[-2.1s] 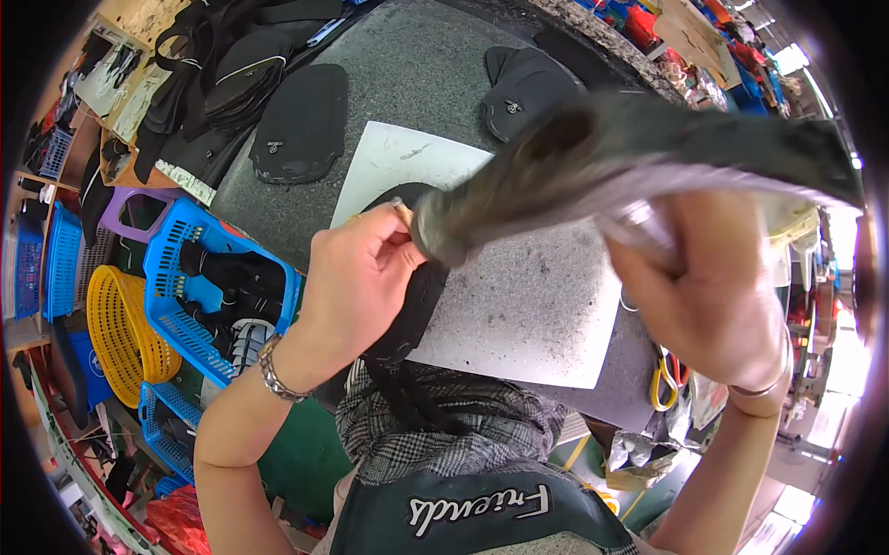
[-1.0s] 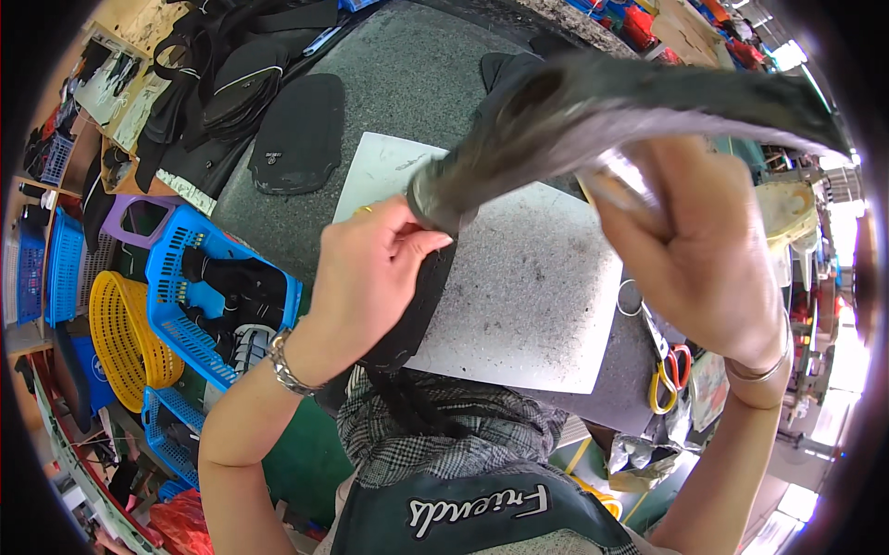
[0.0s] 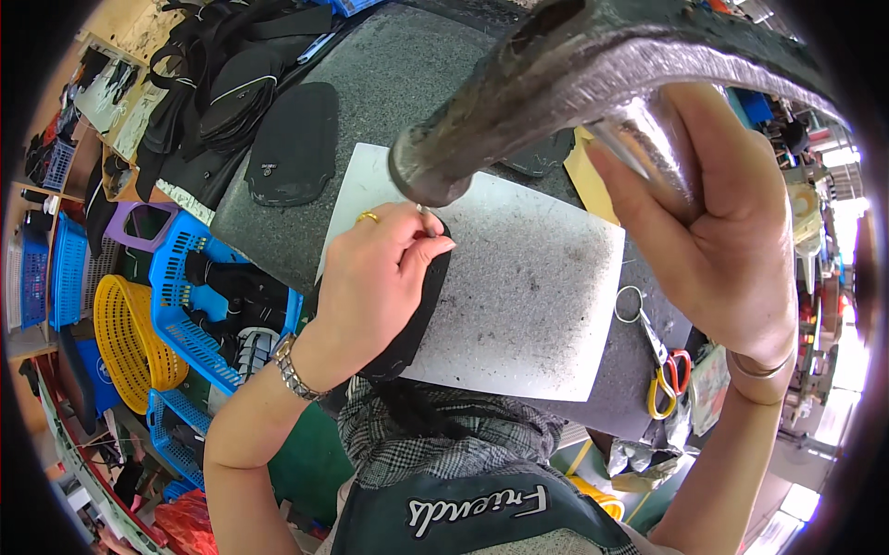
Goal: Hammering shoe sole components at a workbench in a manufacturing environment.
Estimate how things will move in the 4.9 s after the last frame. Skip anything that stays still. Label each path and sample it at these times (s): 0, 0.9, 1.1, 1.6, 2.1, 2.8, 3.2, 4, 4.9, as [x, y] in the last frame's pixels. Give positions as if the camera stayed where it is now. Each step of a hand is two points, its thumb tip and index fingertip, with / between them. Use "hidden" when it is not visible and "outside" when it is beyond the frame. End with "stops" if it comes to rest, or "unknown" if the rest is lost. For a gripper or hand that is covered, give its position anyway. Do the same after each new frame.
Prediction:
metal hammer: [597, 76] [581, 89] [562, 137] [546, 135] [566, 51] [532, 117] [568, 92] [512, 247] [551, 174]
small hole punch tool: [424, 218] [398, 194] [393, 189] [410, 194] [428, 200] [405, 192] [391, 188] [337, 184] hidden
left hand: [441, 241]/[426, 237] [440, 227]/[430, 216] [422, 211]/[419, 204] [436, 217]/[425, 213] [436, 216]/[422, 213] [433, 209]/[423, 207] [411, 196]/[406, 196] [373, 193]/[369, 184] [412, 223]/[413, 208]
right hand: [613, 193]/[607, 129] [596, 190]/[568, 124] [597, 212]/[565, 149] [588, 210]/[552, 138] [595, 145]/[589, 64] [582, 199]/[537, 118] [590, 162]/[574, 94] [546, 264]/[537, 235] [570, 234]/[555, 183]

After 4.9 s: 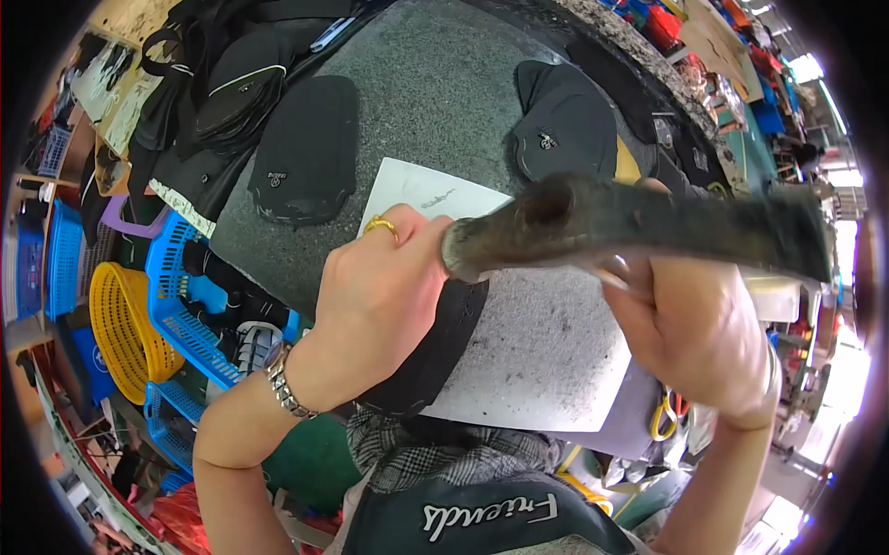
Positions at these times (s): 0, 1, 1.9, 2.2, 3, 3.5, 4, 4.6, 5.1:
metal hammer: [604, 225] [627, 173] [589, 195] [631, 152] [616, 150] [586, 207] [616, 285] [608, 310] [609, 288]
small hole punch tool: hidden [386, 205] [397, 214] [393, 214] [390, 211] [305, 194] [432, 404] [368, 388] [387, 370]
black shoe piece with metal emblem: [431, 344] [431, 344] [431, 344] [431, 344] [431, 344] [431, 344] [403, 317] [408, 336] [403, 324]
left hand: [438, 255]/[442, 242] [411, 215]/[409, 219] [419, 234]/[412, 229] [416, 230]/[405, 232] [412, 224]/[401, 225] [358, 199]/[349, 198] [417, 409]/[438, 357] [400, 397]/[407, 386] [398, 390]/[406, 384]
right hand: [616, 293]/[609, 238] [619, 250]/[619, 198] [605, 260]/[597, 215] [621, 236]/[622, 177] [612, 239]/[607, 176] [601, 274]/[592, 221] [607, 324]/[620, 283] [588, 329]/[602, 304] [578, 311]/[597, 305]

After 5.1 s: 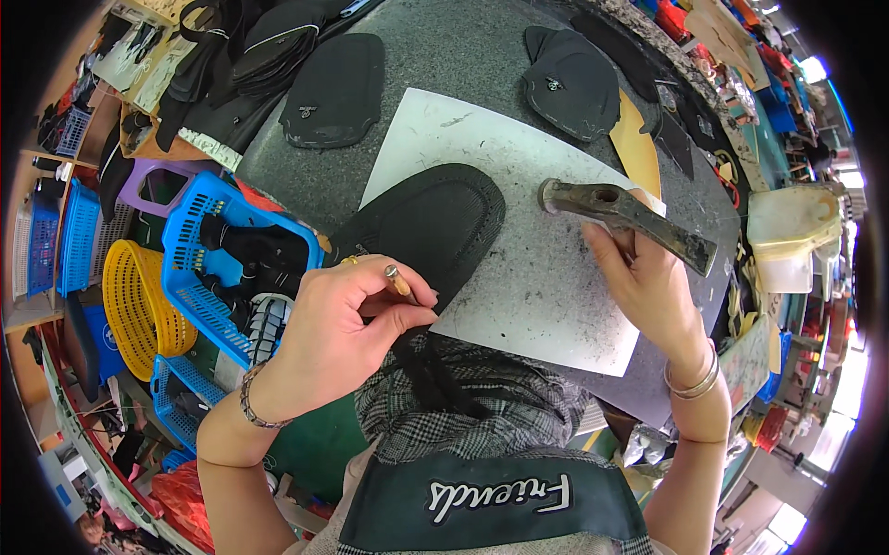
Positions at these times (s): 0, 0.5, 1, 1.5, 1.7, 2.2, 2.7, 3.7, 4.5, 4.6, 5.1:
metal hammer: [621, 211] [619, 208] [598, 290] [621, 261] [684, 200] [659, 212] [705, 172] [677, 194] [640, 183] [613, 226] [648, 153]
small hole punch tool: [403, 287] [396, 276] [411, 271] [424, 255] [434, 272] [430, 260] [427, 248] hidden hidden [472, 240] hidden
black shoe piece with metal emblem: [421, 233] [396, 217] stops
left hand: [413, 312]/[421, 302] [410, 306]/[415, 298] [429, 297]/[426, 291] [439, 285]/[433, 279] [444, 297]/[435, 282] [445, 289]/[446, 277] [451, 276]/[439, 272] [461, 285]/[456, 273] [454, 261]/[447, 252] [455, 260]/[457, 252] [464, 269]/[462, 257]
right hand: [593, 234]/[611, 229] [595, 232]/[610, 223] [583, 318]/[571, 290] [602, 291]/[574, 245] [656, 275]/[696, 186] [603, 284]/[593, 233] [692, 236]/[727, 169] [644, 249]/[655, 192] [644, 236]/[643, 172] [603, 268]/[581, 213] [626, 245]/[620, 187]

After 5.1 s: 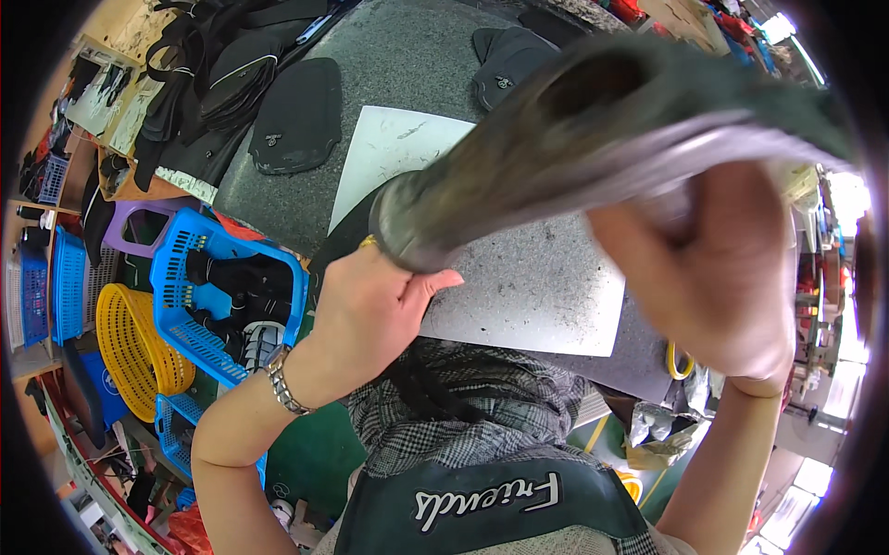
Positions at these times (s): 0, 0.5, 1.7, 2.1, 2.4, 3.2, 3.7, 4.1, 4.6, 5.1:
metal hammer: [604, 139] [590, 201] [586, 164] [619, 56] [609, 134] [590, 139] [587, 118] [614, 40] [612, 55] [574, 177]
small hole punch tool: hidden hidden [454, 206] [448, 222] [431, 192] hidden hidden [444, 192] [432, 180] [451, 208]
black shoe piece with metal emblem: [351, 234] [351, 234] [351, 234] [351, 234] [351, 234] [351, 234] [351, 234] [351, 234] [351, 234] [447, 256]
left hand: [447, 272]/[444, 259] [454, 259]/[449, 247] [458, 233]/[453, 221] [463, 231]/[451, 227] [455, 220]/[448, 210] [458, 219]/[456, 210] [462, 212]/[459, 203] [462, 208]/[449, 202] [455, 199]/[448, 194] [446, 239]/[434, 198]
right hand: [594, 229]/[579, 174] [602, 250]/[585, 202] [595, 217]/[566, 162] [621, 129]/[622, 62] [607, 197]/[573, 140] [603, 177]/[572, 123] [597, 174]/[564, 107] [613, 102]/[594, 47] [609, 121]/[593, 69] [588, 228]/[578, 184]

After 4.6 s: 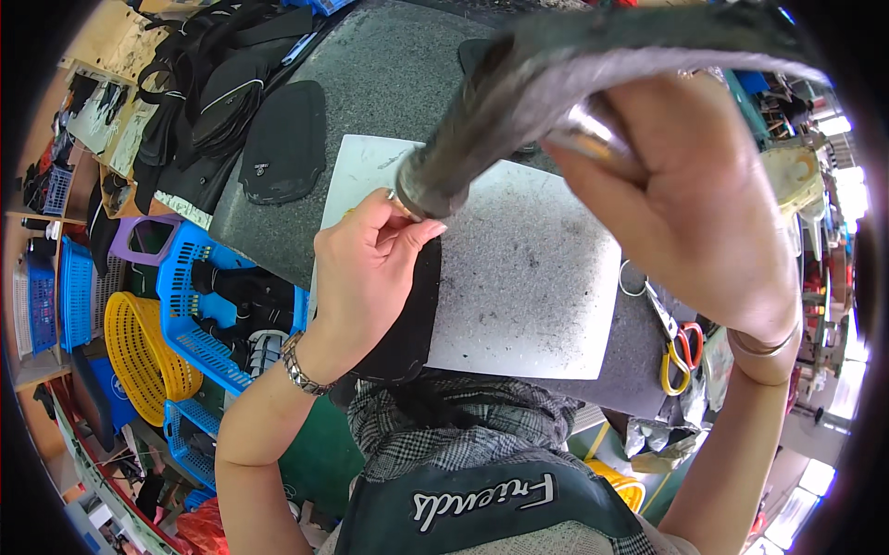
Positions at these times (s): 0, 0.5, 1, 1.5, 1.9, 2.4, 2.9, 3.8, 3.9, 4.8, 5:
metal hammer: [563, 76] [551, 194] [578, 235] [544, 291] [571, 215] [641, 224] [626, 231] [663, 152] [643, 165] [618, 155] [598, 166]
small hole punch tool: [404, 207] [419, 238] [362, 274] [401, 274] [416, 263] [424, 254] [425, 239] hidden hidden hidden [421, 219]
black shoe piece with metal emblem: [408, 312] [418, 284] [378, 238] [372, 224] stops
left hand: [427, 224]/[420, 220] [417, 268]/[402, 229] [360, 311]/[372, 275] [426, 296]/[424, 285] [432, 290]/[429, 281] [444, 278]/[435, 272] [442, 269]/[436, 265] [458, 273]/[444, 271] [456, 273]/[447, 270] [462, 270]/[451, 261] [452, 249]/[444, 246]
right hand: [561, 152]/[540, 95] [567, 245]/[555, 200] [565, 272]/[572, 246] [555, 311]/[543, 271] [569, 285]/[575, 235] [619, 287]/[630, 238] [626, 296]/[621, 246] [648, 236]/[664, 165] [638, 247]/[643, 181] [619, 244]/[613, 181] [623, 254]/[612, 189]

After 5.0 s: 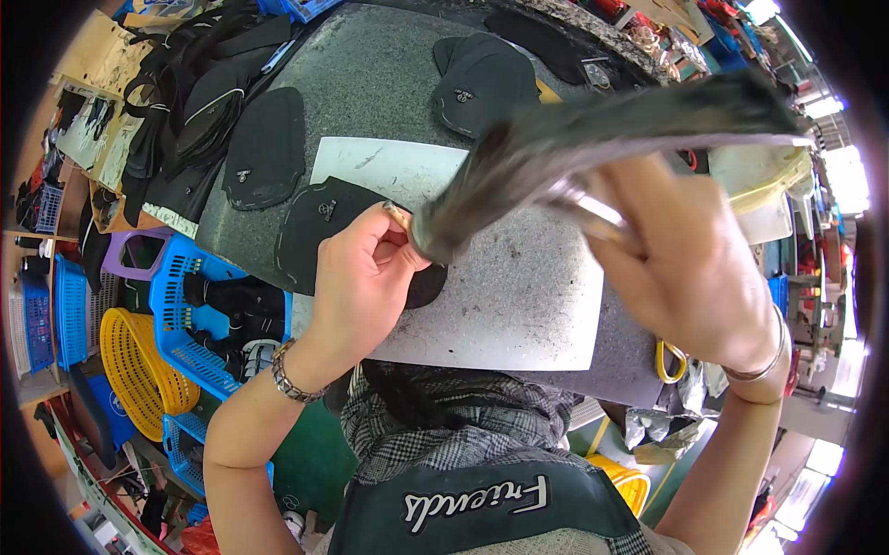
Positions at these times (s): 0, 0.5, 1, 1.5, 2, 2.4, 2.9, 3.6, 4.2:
metal hammer: [569, 150] [554, 170] [556, 166] [574, 201] [585, 219] [572, 236] [573, 234] [468, 274] [472, 253]
small hole punch tool: [400, 218] [406, 216] [395, 209] [251, 204] [380, 133] [467, 101] [392, 281] [315, 284] [357, 284]
black shoe piece with metal emblem: [343, 218] [343, 218] [343, 218] [343, 218] [265, 133] [264, 141] stops
black shoe piece with metal emblem: [485, 90] [485, 90] [485, 90] [485, 90] [485, 90] [495, 89] [433, 204] [384, 257] [384, 257]
left hand: [433, 246]/[425, 243] [436, 239]/[427, 229] [423, 230]/[423, 221] [313, 227]/[281, 206] [274, 144]/[225, 115] [477, 151]/[471, 82] [379, 282]/[395, 235] [339, 298]/[337, 280] [361, 291]/[349, 282]
right hand: [602, 237]/[584, 171] [611, 239]/[584, 178] [608, 230]/[583, 178] [599, 246]/[592, 202] [583, 253]/[593, 225] [571, 262]/[580, 241] [572, 268]/[583, 254] [516, 283]/[492, 249] [516, 283]/[486, 241]

